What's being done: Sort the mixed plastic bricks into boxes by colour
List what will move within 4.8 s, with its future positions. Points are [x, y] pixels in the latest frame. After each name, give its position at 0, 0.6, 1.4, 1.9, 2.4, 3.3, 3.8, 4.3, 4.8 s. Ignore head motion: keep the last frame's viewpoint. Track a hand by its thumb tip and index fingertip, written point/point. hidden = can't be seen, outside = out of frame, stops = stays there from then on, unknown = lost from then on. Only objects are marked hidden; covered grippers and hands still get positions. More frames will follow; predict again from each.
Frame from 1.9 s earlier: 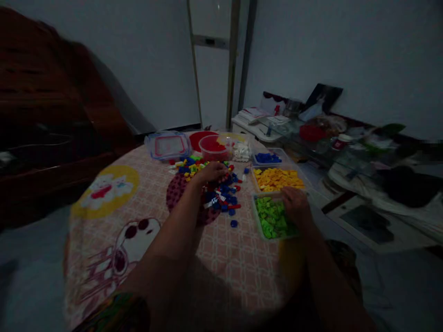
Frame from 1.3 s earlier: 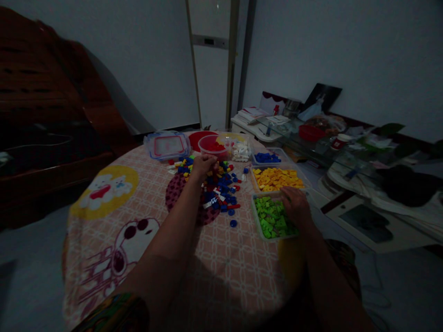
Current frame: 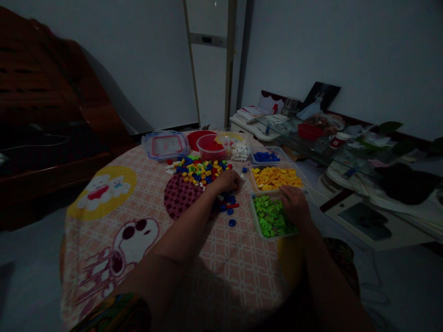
left hand: [235, 188]/[238, 189] [233, 171]/[232, 170] [230, 163]/[230, 157] [235, 183]/[239, 182] [230, 165]/[231, 163] [213, 152]/[209, 142] [224, 157]/[225, 149] [236, 190]/[240, 189] [237, 182]/[240, 182]

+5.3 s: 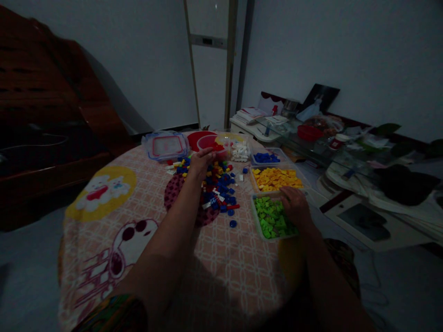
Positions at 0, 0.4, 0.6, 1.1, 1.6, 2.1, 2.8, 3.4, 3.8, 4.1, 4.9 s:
long red brick: [235, 207] [235, 207] [235, 207] [235, 205] [235, 204] [232, 176] hidden hidden hidden hidden hidden
left hand: [215, 154]/[213, 149] [224, 160]/[224, 157] [231, 178]/[231, 177] [237, 208]/[239, 203] [233, 204]/[236, 198] [233, 181]/[233, 180] [214, 153]/[211, 147] [225, 179]/[225, 180] [214, 199]/[219, 198] [219, 198]/[221, 198] [213, 150]/[210, 144]

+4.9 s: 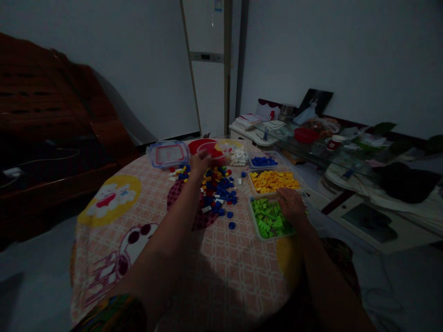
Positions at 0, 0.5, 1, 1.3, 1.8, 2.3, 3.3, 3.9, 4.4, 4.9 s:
left hand: [212, 156]/[209, 151] [221, 192]/[220, 194] [227, 202]/[232, 201] [228, 205]/[231, 201] [229, 183]/[229, 183] unknown
right hand: [278, 198]/[274, 190] [279, 197]/[275, 191] [279, 197]/[274, 191] [279, 197]/[275, 191] [279, 197]/[274, 190] [278, 197]/[274, 191] [287, 194]/[284, 190] [244, 179]/[240, 178] [244, 185]/[242, 186] [251, 169]/[248, 168]

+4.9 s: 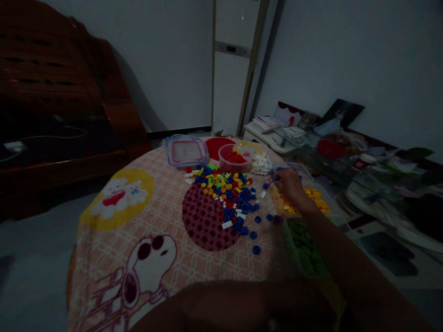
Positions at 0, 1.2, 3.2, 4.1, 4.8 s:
round blue piece: [269, 218] [269, 218] [267, 204] hidden hidden
right hand: [278, 182]/[274, 180] [267, 187]/[263, 187] [267, 207]/[262, 204] [273, 215]/[269, 214] [266, 210]/[262, 212]

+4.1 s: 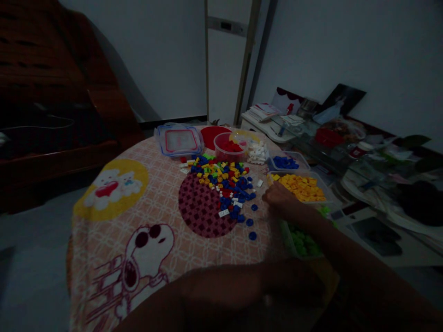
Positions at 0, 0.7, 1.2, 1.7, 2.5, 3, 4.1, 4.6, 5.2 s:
small blue brick: hidden hidden [266, 202] [264, 186] [284, 166] hidden hidden hidden hidden
left hand: [324, 310]/[316, 303] [322, 307]/[316, 302] [323, 308]/[318, 302] [324, 310]/[319, 303] [207, 164]/[207, 174] [207, 167]/[206, 176] stops
right hand: [269, 203]/[265, 202] [262, 198]/[258, 200] [269, 202]/[265, 205] [264, 190]/[261, 189] [286, 165]/[282, 162] [254, 188]/[251, 190] [275, 162]/[272, 158] [250, 175]/[250, 176] [270, 162]/[271, 157]

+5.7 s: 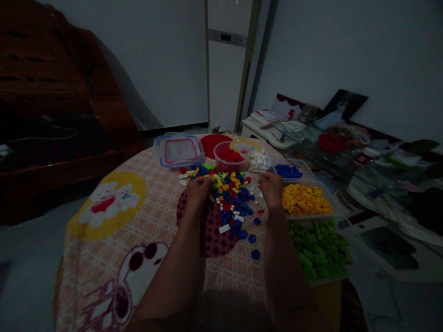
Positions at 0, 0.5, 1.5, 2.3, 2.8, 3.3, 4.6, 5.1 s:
right hand: [260, 178]/[256, 176] [252, 196]/[248, 195] [268, 176]/[270, 167] [244, 201]/[245, 199] [251, 183]/[247, 180] [274, 175]/[284, 165] [261, 177]/[259, 172] [255, 178]/[253, 175]

